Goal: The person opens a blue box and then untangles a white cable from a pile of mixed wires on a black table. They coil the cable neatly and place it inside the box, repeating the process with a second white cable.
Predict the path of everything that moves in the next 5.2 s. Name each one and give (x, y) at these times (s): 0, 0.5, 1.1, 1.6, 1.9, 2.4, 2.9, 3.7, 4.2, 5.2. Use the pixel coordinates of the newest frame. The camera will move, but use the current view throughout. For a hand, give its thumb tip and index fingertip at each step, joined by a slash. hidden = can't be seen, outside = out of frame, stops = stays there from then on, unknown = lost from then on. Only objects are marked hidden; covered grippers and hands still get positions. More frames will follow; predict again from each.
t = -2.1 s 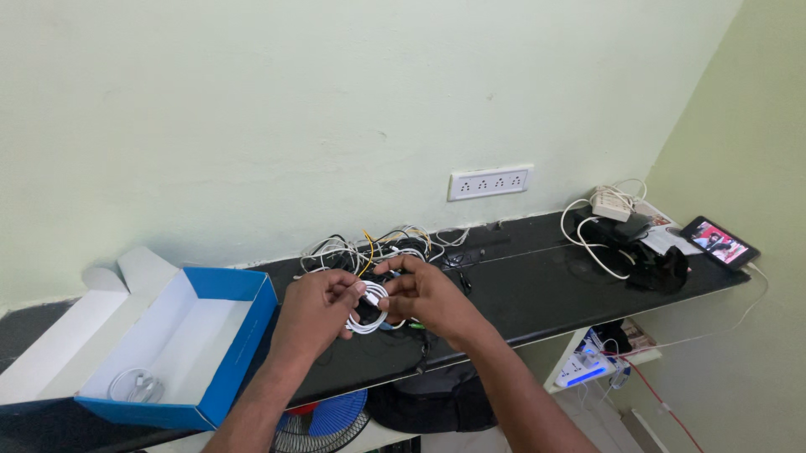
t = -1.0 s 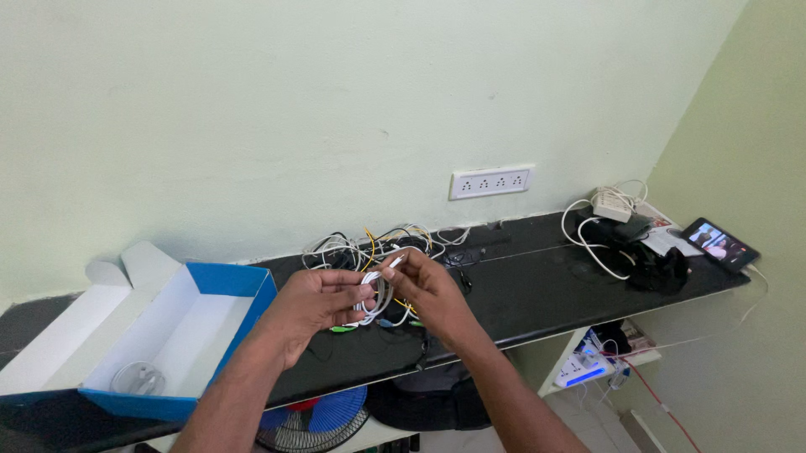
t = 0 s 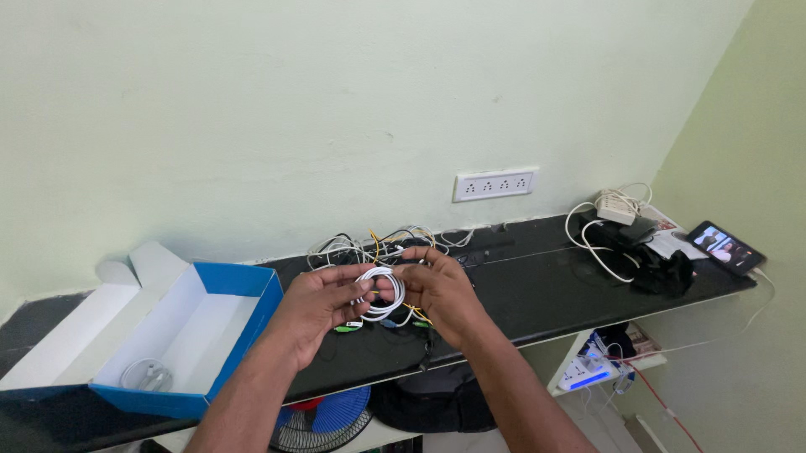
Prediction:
coiled white cable: (379, 293) (375, 292) (374, 281) (367, 286) (373, 290) (374, 286) (378, 286) (368, 294) (368, 280) (372, 267)
left hand: (362, 283)/(369, 273) (359, 286)/(346, 268) (356, 283)/(360, 261) (357, 292)/(366, 286) (364, 297)/(370, 289) (361, 287)/(371, 258) (367, 281)/(377, 274) (363, 295)/(353, 293) (361, 273)/(369, 281) (338, 256)/(358, 256)
right hand: (402, 267)/(399, 257) (402, 271)/(388, 267) (395, 270)/(388, 267) (393, 276)/(381, 269) (398, 277)/(385, 272) (399, 275)/(385, 266) (403, 276)/(389, 266) (393, 281)/(380, 271) (394, 266)/(385, 260) (400, 263)/(392, 256)

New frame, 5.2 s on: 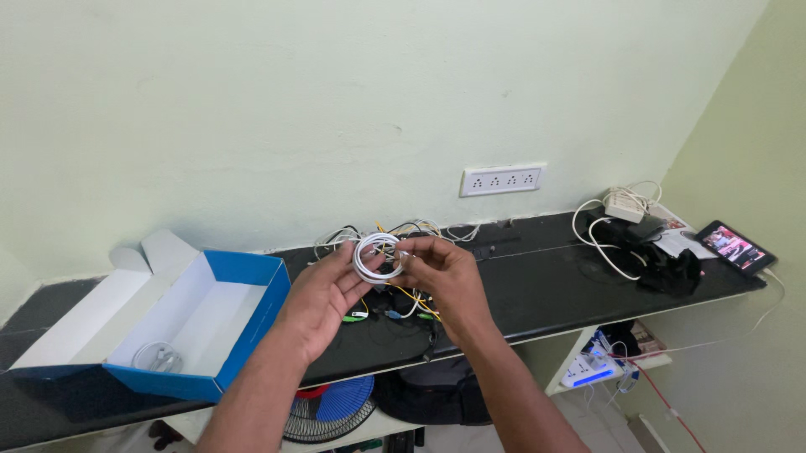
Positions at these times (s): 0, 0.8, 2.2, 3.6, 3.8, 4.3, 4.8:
coiled white cable: (378, 258) (376, 275) (412, 270) (234, 248) (222, 261) (211, 303) (209, 320)
left hand: (345, 246)/(365, 247) (347, 260)/(348, 248) (379, 255)/(396, 258) (212, 262)/(214, 261) (197, 271)/(204, 276) (168, 314)/(170, 321) (185, 353)/(185, 349)
right hand: (405, 255)/(397, 248) (399, 267)/(389, 258) (432, 270)/(426, 255) (250, 236)/(247, 237) (235, 250)/(236, 252) (222, 290)/(219, 292) (218, 306)/(215, 307)

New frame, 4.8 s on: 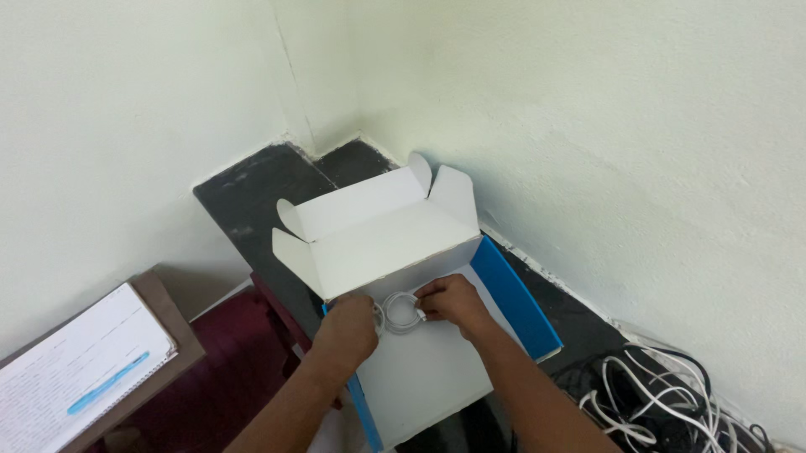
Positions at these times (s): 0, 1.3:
left hand: (363, 327)/(366, 319) (360, 304)/(367, 298)
right hand: (420, 304)/(417, 297) (408, 270)/(408, 270)

